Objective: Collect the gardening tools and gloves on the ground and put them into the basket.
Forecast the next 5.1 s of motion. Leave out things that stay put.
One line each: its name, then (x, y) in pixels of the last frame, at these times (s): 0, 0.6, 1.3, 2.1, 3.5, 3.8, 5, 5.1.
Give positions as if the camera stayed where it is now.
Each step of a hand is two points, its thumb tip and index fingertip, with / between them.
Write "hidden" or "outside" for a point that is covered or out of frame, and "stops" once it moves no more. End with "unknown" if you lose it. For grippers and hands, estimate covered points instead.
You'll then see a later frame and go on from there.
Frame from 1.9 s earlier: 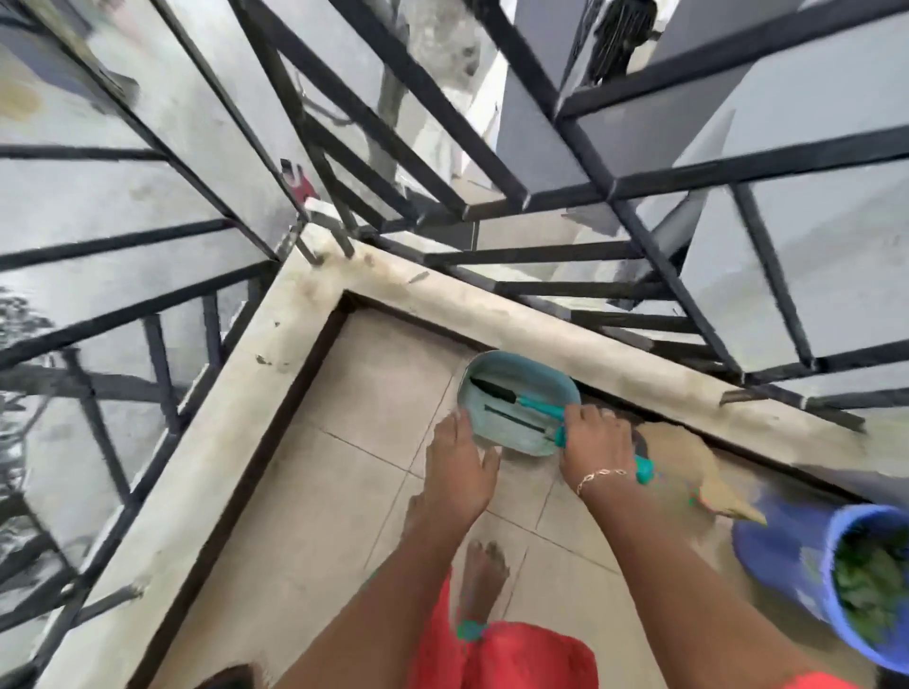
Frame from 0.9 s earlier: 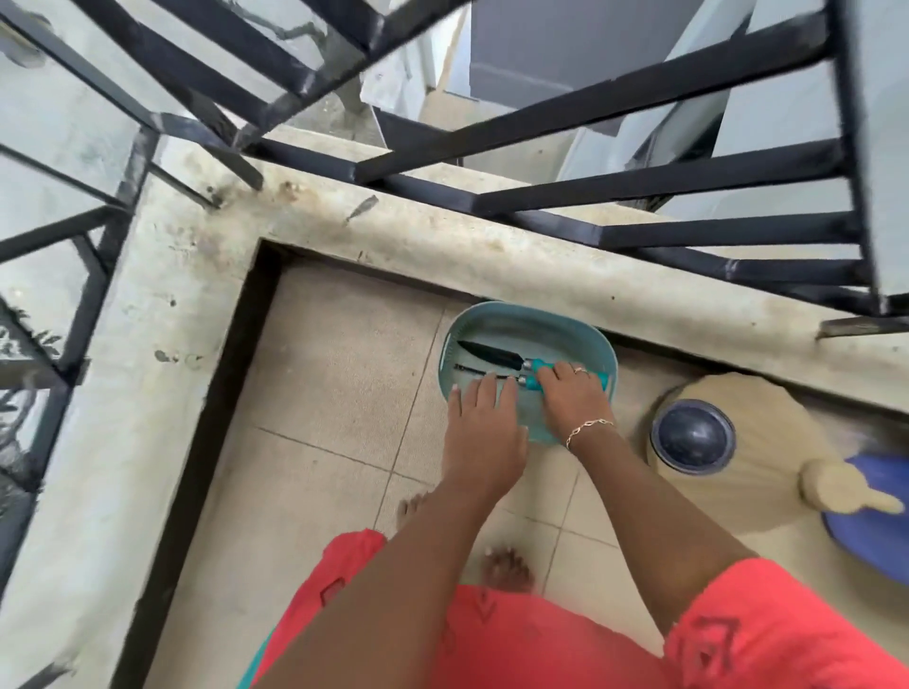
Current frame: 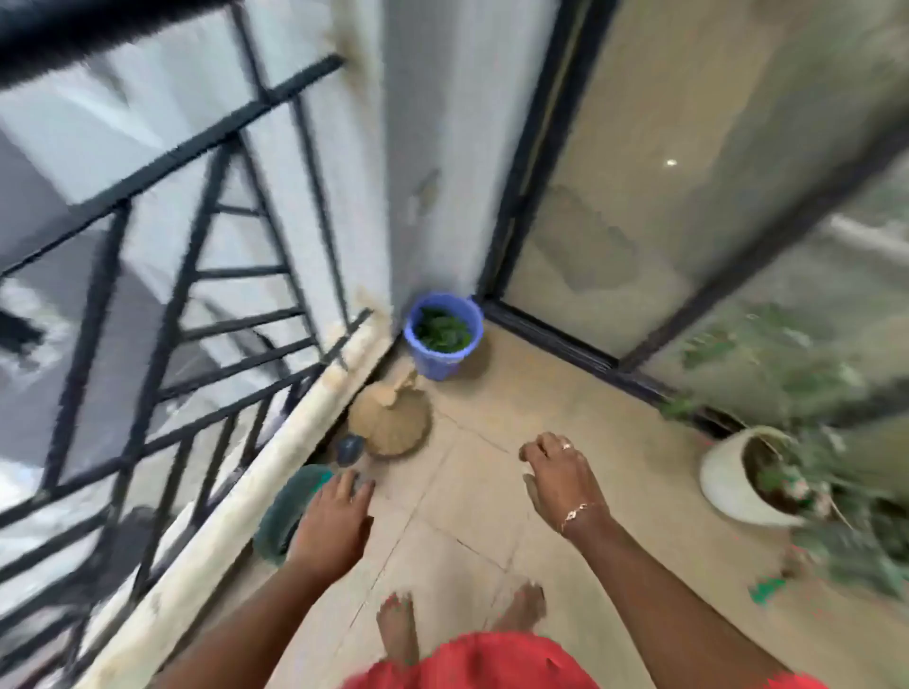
three-pronged hand rake with teal handle: (778, 580) (778, 580) (778, 580) (778, 580) (772, 576) (790, 596) outside outside
left hand: (351, 562)/(356, 512) (719, 670)/(737, 622) outside outside unknown
right hand: (528, 507)/(525, 474) outside outside outside (756, 581)/(768, 594) (775, 605)/(786, 611) outside outside

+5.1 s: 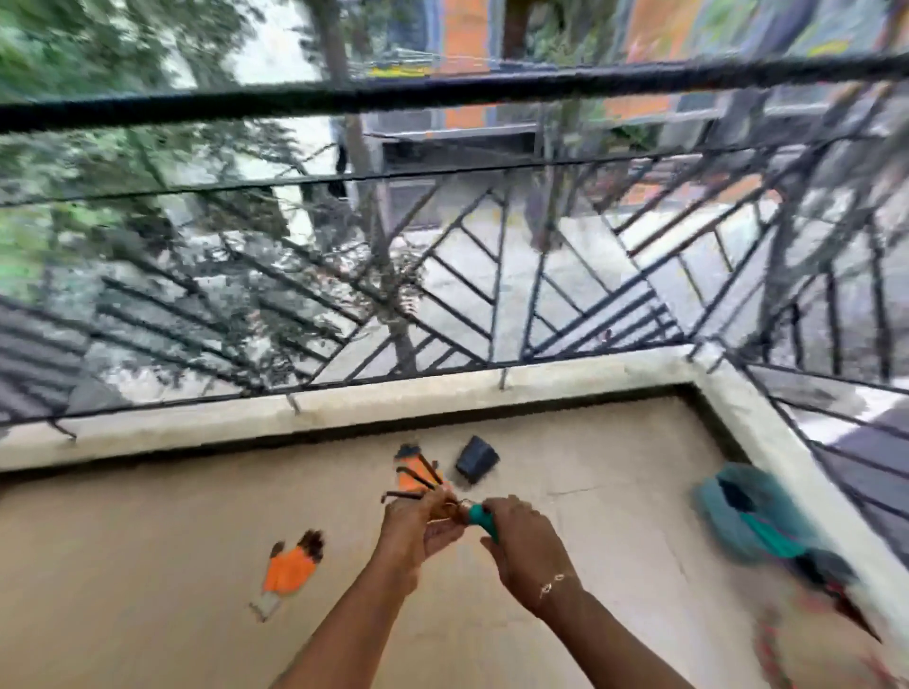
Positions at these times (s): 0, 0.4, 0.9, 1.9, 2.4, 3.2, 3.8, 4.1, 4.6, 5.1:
three-pronged hand rake with teal handle: (457, 506) (725, 459) (842, 431) (766, 492) (732, 504) (783, 442) hidden hidden hidden hidden
left hand: (449, 492)/(455, 498) (723, 448)/(727, 458) (813, 406)/(832, 420) (752, 486)/(765, 482) (725, 496)/(732, 494) (740, 448)/(737, 452) (605, 442)/(621, 435) (503, 494)/(512, 496) (367, 502)/(376, 503) (323, 454)/(324, 450)
right hand: (482, 528)/(478, 496) (745, 475)/(740, 454) (853, 444)/(848, 435) (773, 507)/(775, 508) (743, 518)/(742, 515) (800, 450)/(796, 443) (724, 431)/(707, 407) (578, 419)/(563, 409) (448, 428)/(440, 425) (389, 414)/(385, 413)

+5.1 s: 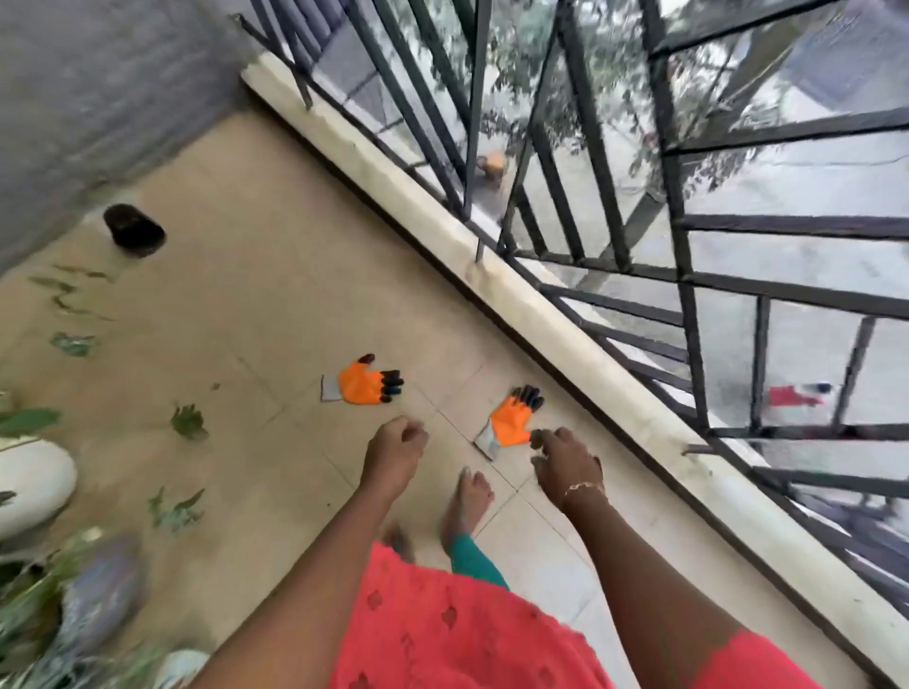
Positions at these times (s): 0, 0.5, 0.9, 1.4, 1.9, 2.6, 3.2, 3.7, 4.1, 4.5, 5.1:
orange and grey gardening glove: (508, 422) (508, 422) (515, 418) (485, 406) (357, 397) (308, 420) (351, 408) (433, 422) (515, 452) outside outside
orange and grey gardening glove: (361, 384) (361, 384) (361, 384) (361, 384) (361, 384) (374, 381) (385, 386) (481, 425) (550, 497) (609, 663) outside
left hand: (425, 433)/(428, 437) (433, 440)/(437, 437) (433, 434)/(438, 432) (423, 414)/(428, 410) (353, 400)/(351, 395) (296, 431)/(290, 432) (343, 413)/(341, 409) (426, 432)/(437, 411) (493, 469)/(524, 477) outside outside
right hand: (536, 454)/(535, 438) (487, 446)/(490, 439) (470, 465)/(474, 438) (472, 413)/(473, 410) (370, 393)/(366, 389) (341, 405)/(340, 402) (371, 372)/(363, 359) (463, 408)/(462, 405) (577, 524)/(571, 505) outside outside

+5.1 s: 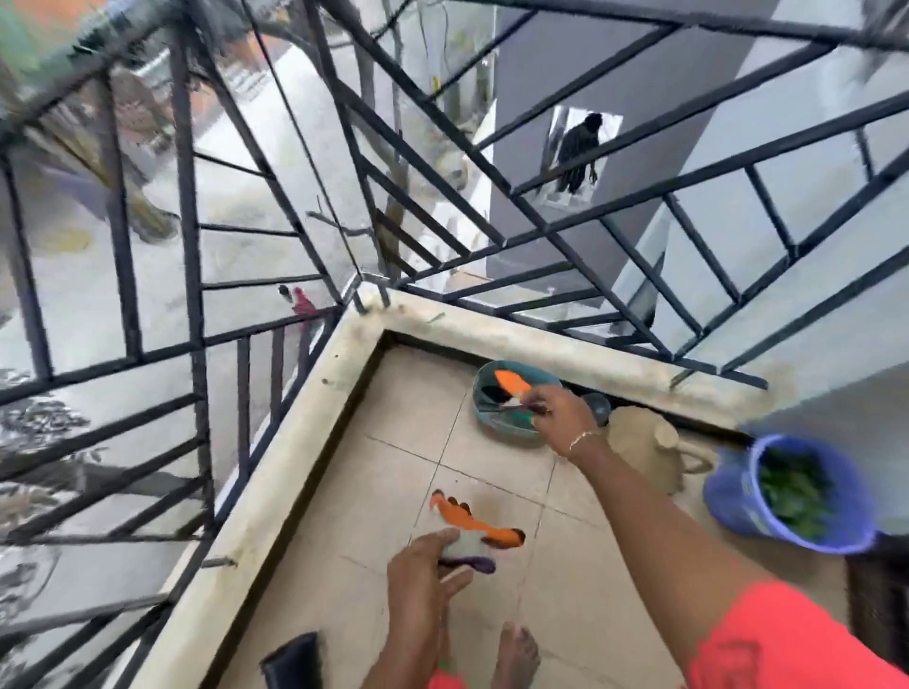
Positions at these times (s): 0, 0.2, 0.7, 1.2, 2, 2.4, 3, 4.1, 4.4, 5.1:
orange and grey gardening glove: (472, 533) (481, 496) (512, 327) (507, 334) (503, 384) (502, 388) (484, 370) (492, 367) (511, 366) (488, 349)
orange and grey gardening glove: (514, 389) (522, 391) (521, 404) (520, 414) (520, 414) (520, 414) (517, 402) (520, 349) (493, 354) (472, 353)
left hand: (451, 544)/(465, 539) (464, 481)/(470, 482) (488, 361)/(496, 356) (490, 385)/(498, 384) (514, 363)/(510, 361) (497, 370)/(494, 358) (485, 373)/(489, 363) (489, 361)/(491, 350) (498, 342)/(502, 343) (468, 350)/(479, 350)
right hand: (533, 422)/(524, 407) (556, 427)/(547, 420) (560, 394)/(555, 390) (548, 390)/(539, 383) (523, 377)/(525, 376) (507, 376)/(514, 374) (523, 372)/(524, 379) (518, 343)/(520, 337) (516, 342)/(511, 337) (480, 374)/(492, 363)

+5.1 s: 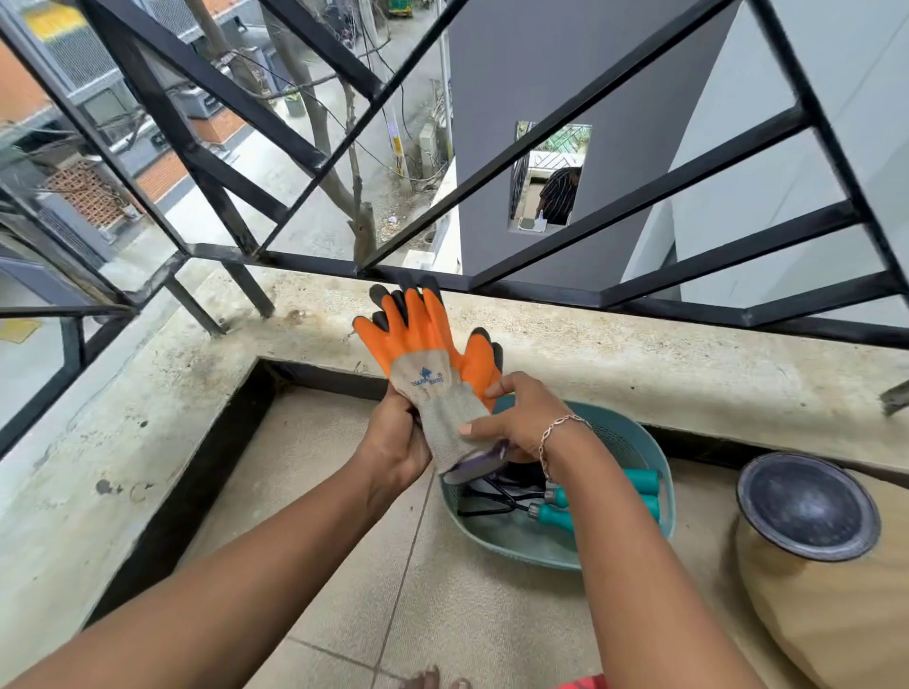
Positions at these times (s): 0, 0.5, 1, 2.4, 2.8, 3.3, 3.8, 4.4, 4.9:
orange and grey gardening glove: (469, 372) (432, 418) (417, 385) (547, 445) stops
orange and grey gardening glove: (430, 381) (432, 377) (416, 367) (552, 487) (543, 477) stops
left hand: (422, 374)/(449, 374) (402, 377)/(427, 363) (376, 364)/(421, 345) (510, 512)/(534, 440) (495, 522)/(530, 447) (494, 513)/(507, 438) unknown
right hand: (453, 432)/(481, 400) (470, 408)/(474, 375) (455, 417)/(467, 407) (594, 444)/(598, 417) (578, 472)/(583, 440) (552, 551)/(550, 503) unknown

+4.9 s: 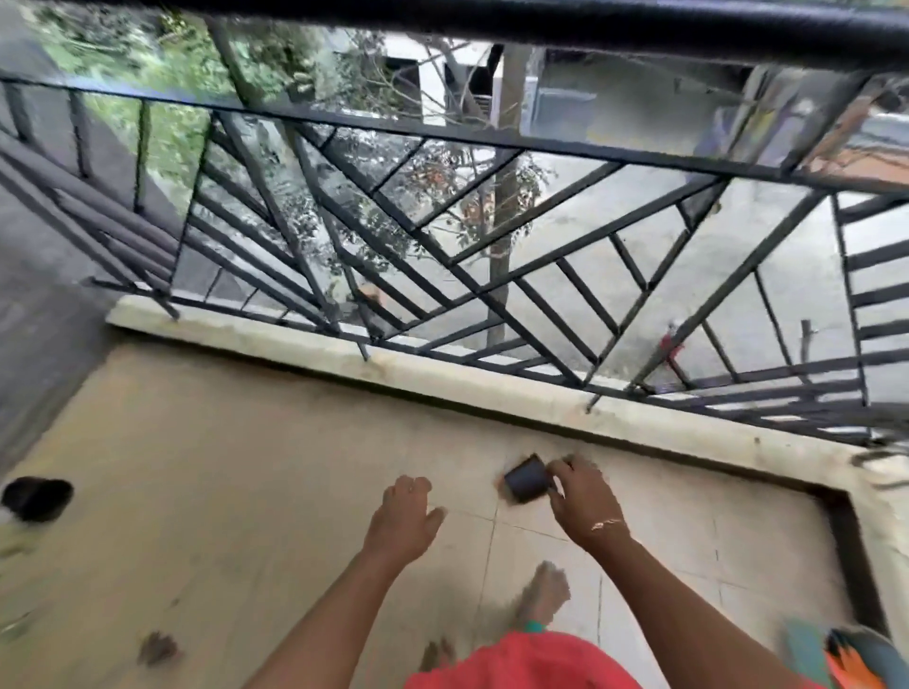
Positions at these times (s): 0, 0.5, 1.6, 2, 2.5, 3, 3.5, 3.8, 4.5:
small black plastic pot: (527, 479) (527, 479) (529, 486) (583, 493) (726, 554) (804, 565) (842, 581) (852, 585) outside
left hand: (441, 502)/(428, 483) (535, 457)/(536, 458) (496, 536)/(490, 518) (563, 491)/(573, 478) (694, 535)/(708, 534) (779, 550)/(779, 546) (817, 566)/(813, 553) (828, 571)/(827, 559) (802, 540)/(800, 519)
right hand: (555, 491)/(549, 477) (619, 485)/(614, 476) (551, 486)/(549, 488) (589, 514)/(595, 511) (732, 579)/(735, 571) (808, 594)/(811, 587) (861, 612)/(853, 607) (872, 616)/(860, 613) outside

